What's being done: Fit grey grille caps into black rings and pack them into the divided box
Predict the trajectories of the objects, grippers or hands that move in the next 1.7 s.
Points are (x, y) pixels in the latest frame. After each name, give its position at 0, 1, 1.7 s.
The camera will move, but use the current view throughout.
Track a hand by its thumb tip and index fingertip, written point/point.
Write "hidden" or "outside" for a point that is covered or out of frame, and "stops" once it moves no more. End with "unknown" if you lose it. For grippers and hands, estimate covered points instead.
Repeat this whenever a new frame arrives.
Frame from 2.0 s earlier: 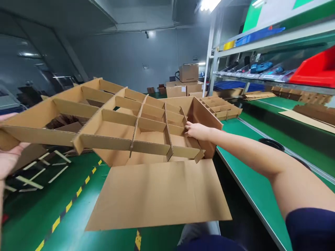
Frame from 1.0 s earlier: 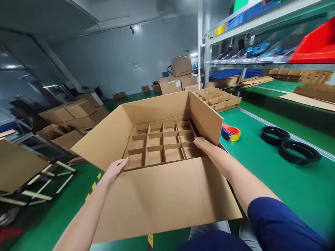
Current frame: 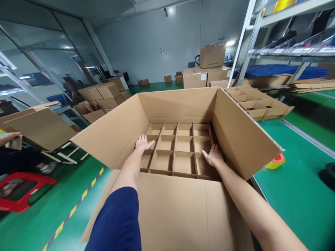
cardboard divider grid: (177, 150) (177, 146) (168, 148)
left hand: (154, 140)/(147, 138) (199, 145)/(201, 136) (212, 129)/(208, 123)
right hand: (204, 151)/(215, 145) (205, 176)/(205, 163) outside

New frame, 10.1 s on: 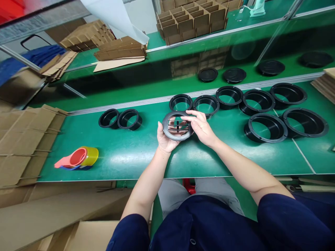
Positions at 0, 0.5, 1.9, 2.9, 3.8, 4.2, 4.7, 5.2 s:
grey grille cap: (178, 126) (178, 127) (170, 119) stops
grey grille cap: (208, 75) (208, 75) (194, 73) (136, 125) (149, 123) (150, 120) (200, 100) (193, 118)
black plastic ring: (181, 104) (181, 104) (181, 104) (181, 104) (181, 104) (181, 104) (181, 104) (173, 126)
black plastic ring: (205, 106) (205, 106) (205, 106) (205, 106) (205, 106) (205, 106) (201, 110) (196, 126)
left hand: (159, 119)/(176, 118) (165, 121)/(177, 118) (147, 116)/(148, 116) unknown
right hand: (193, 122)/(181, 119) (177, 145)/(175, 119) (194, 70)/(196, 72) (148, 134)/(150, 141) (164, 114)/(157, 114) (157, 140)/(152, 118) (194, 111)/(199, 88) (190, 114)/(194, 96)

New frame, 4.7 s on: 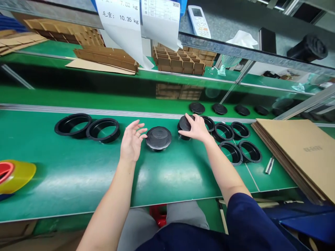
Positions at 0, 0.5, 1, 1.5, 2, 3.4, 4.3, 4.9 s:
grey grille cap: (186, 124) (180, 139) (182, 140) stops
grey grille cap: (197, 108) (197, 108) (194, 107) (162, 105) (133, 138) (141, 137) (88, 133) (107, 138)
black plastic ring: (185, 132) (180, 146) stops
black plastic ring: (103, 130) (103, 130) (103, 130) (103, 130) (103, 130) (103, 130) (103, 130) (109, 143)
left hand: (129, 129)/(139, 122) (162, 140)/(161, 136) (149, 134)/(150, 131) (142, 132)/(136, 124) (122, 135)/(133, 123) (122, 133)/(140, 124) unknown
right hand: (178, 132)/(185, 114) (176, 134)/(180, 119) (197, 104)/(199, 106) (169, 108)/(171, 107) (151, 134)/(148, 125) (157, 133)/(144, 127) (95, 143)/(97, 117) (103, 134)/(109, 121)

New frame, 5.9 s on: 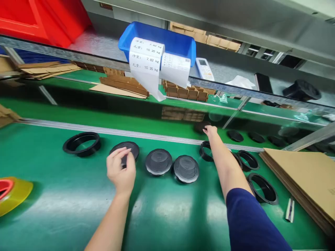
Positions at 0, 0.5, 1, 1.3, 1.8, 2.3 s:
grey grille cap: (202, 128) (136, 160) (150, 165) (147, 164) (151, 168) (206, 145)
left hand: (132, 153)/(131, 151) (117, 165)/(135, 144) (121, 166)/(151, 147) (118, 164)/(150, 146) (129, 167)/(158, 150) (129, 161)/(156, 146)
right hand: (201, 123)/(201, 122) (148, 165)/(152, 155) (156, 161)/(151, 158) (165, 158)/(152, 150) (143, 194)/(143, 154) (199, 151)/(207, 138)

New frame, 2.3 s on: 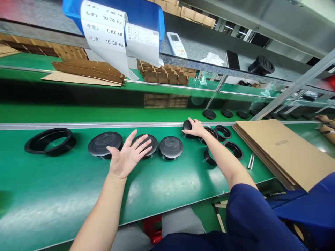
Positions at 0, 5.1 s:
grey grille cap: (188, 125) (171, 146)
right hand: (183, 132)/(189, 119) (133, 187)/(137, 180)

